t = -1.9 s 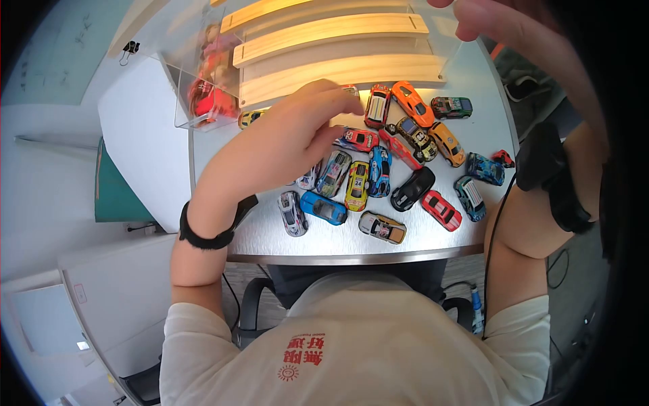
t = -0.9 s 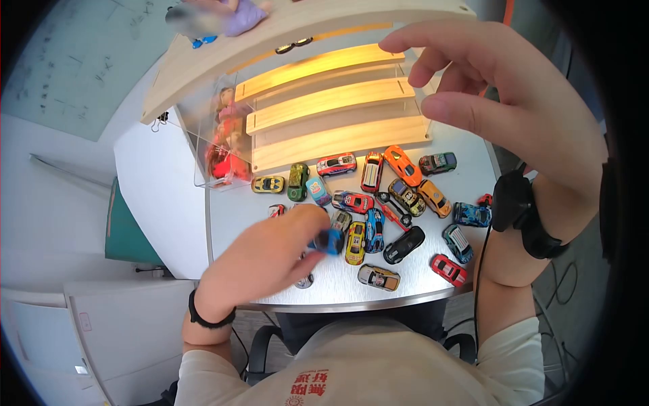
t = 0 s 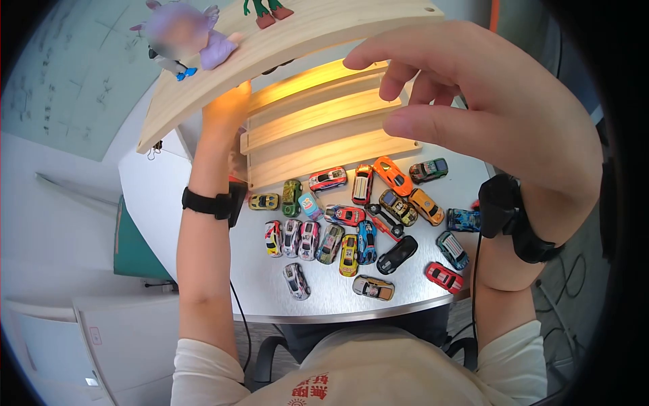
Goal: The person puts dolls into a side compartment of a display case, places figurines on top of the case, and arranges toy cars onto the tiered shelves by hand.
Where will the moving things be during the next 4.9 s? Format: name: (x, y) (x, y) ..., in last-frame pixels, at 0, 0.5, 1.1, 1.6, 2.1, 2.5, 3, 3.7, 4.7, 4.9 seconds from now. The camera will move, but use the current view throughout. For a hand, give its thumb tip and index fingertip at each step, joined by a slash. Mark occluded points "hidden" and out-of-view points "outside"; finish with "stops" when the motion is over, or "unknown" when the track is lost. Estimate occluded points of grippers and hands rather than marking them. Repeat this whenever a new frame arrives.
blue toy race car with black markings: (367, 242) (367, 242) (367, 242) (367, 242) (367, 242) (370, 250) (359, 218) (325, 133) (334, 114) (311, 72)
left hand: (248, 76)/(234, 65) (254, 72)/(239, 68) (261, 79)/(244, 79) (306, 229)/(313, 198) (319, 269)/(325, 241) (363, 266)/(370, 225) (365, 263)/(363, 225) (302, 154)/(293, 99) (360, 127)/(336, 89) (333, 89)/(293, 40)
right hand: (395, 126)/(353, 63) (406, 122)/(366, 61) (405, 122)/(366, 62) (318, 208)/(293, 149) (272, 224)/(264, 172) (287, 212)/(291, 159) (137, 186)/(182, 122) (364, 142)/(338, 94) (389, 125)/(361, 79) (416, 136)/(379, 75)

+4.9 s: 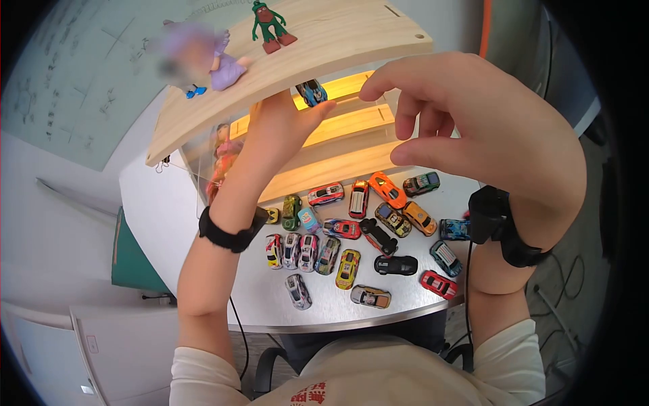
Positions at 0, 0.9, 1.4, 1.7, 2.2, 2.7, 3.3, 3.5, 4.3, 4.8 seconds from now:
blue toy race car with black markings: (311, 92) hidden hidden (305, 73) stops
blue camouflage toy car: (454, 229) (454, 229) (454, 229) (454, 229) (454, 229) (454, 229) (454, 229) (454, 229) (392, 203) (344, 185)
left hand: (331, 108)/(294, 61) (302, 66)/(300, 40) (315, 82)/(296, 50) (327, 193)/(329, 157) (293, 234)/(300, 211) (296, 228)/(312, 208) (302, 229)/(313, 210) (340, 226)/(363, 209) (448, 240)/(457, 224) (339, 203)/(346, 175)
right hand: (406, 153)/(374, 99) (390, 161)/(369, 97) (392, 158)/(365, 99) (418, 132)/(394, 89) (234, 197)/(208, 152) (289, 175)/(257, 130) (318, 169)/(286, 125) (391, 139)/(357, 98) (413, 142)/(381, 88) (421, 143)/(383, 88)

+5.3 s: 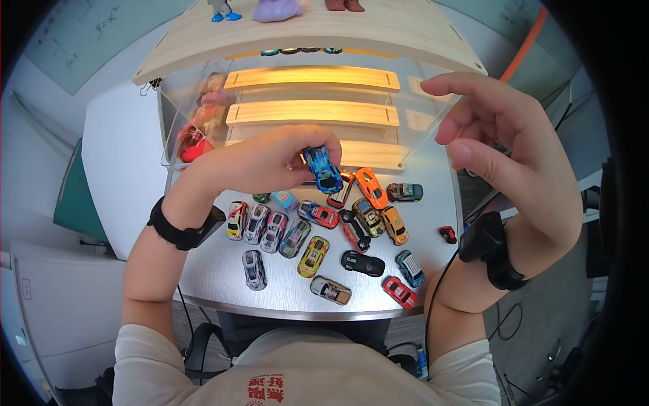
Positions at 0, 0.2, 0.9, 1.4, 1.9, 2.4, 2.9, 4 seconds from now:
blue camouflage toy car: (322, 170) (329, 167) (341, 138) (375, 111) (354, 92) (367, 62) (358, 55) hidden
left hand: (310, 180)/(333, 165) (317, 187)/(340, 161) (342, 152)/(351, 113) (364, 89)/(367, 90) (352, 77)/(354, 84) (370, 59)/(367, 61) (348, 50)/(357, 58) (333, 171)/(334, 155)
right hand: (455, 156)/(429, 94) (454, 155)/(431, 93) (447, 155)/(420, 95) (405, 140)/(393, 102) (429, 139)/(410, 96) (433, 141)/(412, 98) unknown

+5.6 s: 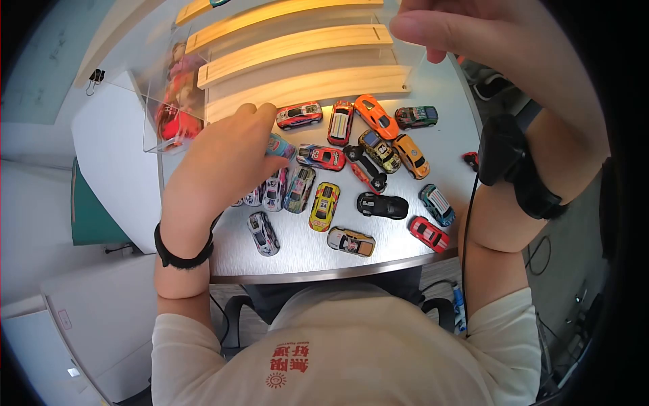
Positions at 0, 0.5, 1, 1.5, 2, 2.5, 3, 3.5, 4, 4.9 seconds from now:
teal toy van with white striped roof: (437, 205) (437, 205) (437, 205) (439, 212) (441, 218) (319, 84) (279, 37) (304, 52) outside hidden
left hand: (274, 158)/(263, 129) (262, 148)/(272, 127) (348, 198)/(373, 170) (426, 216)/(448, 200) (389, 217)/(423, 196) (275, 96)/(292, 64) (244, 55)/(250, 21) (193, 73)/(186, 57) (147, 79)/(148, 82) (143, 72)/(149, 73)
right hand: (383, 27)/(385, 6) (374, 51)/outside (406, 45)/(421, 30) (433, 30)/outside (427, 34)/outside (386, 54)/(353, 15) (325, 75)/(293, 23) (325, 60)/(321, 39) (324, 5)/outside outside

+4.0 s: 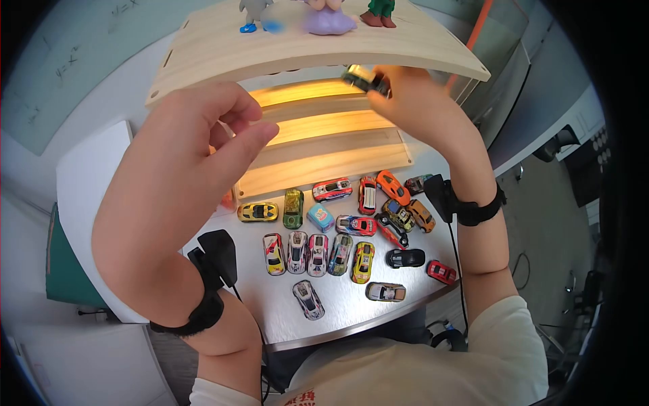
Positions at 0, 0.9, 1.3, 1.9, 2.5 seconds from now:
left hand: (260, 132)/(251, 135) (261, 124)/(254, 126) (264, 124)/(257, 125) (259, 127)/(254, 113) (269, 138)/(260, 123)
right hand: (372, 96)/(376, 81) (348, 53)/(358, 36) (349, 55)/(357, 36) (343, 65)/(348, 41) (350, 69)/(352, 49)

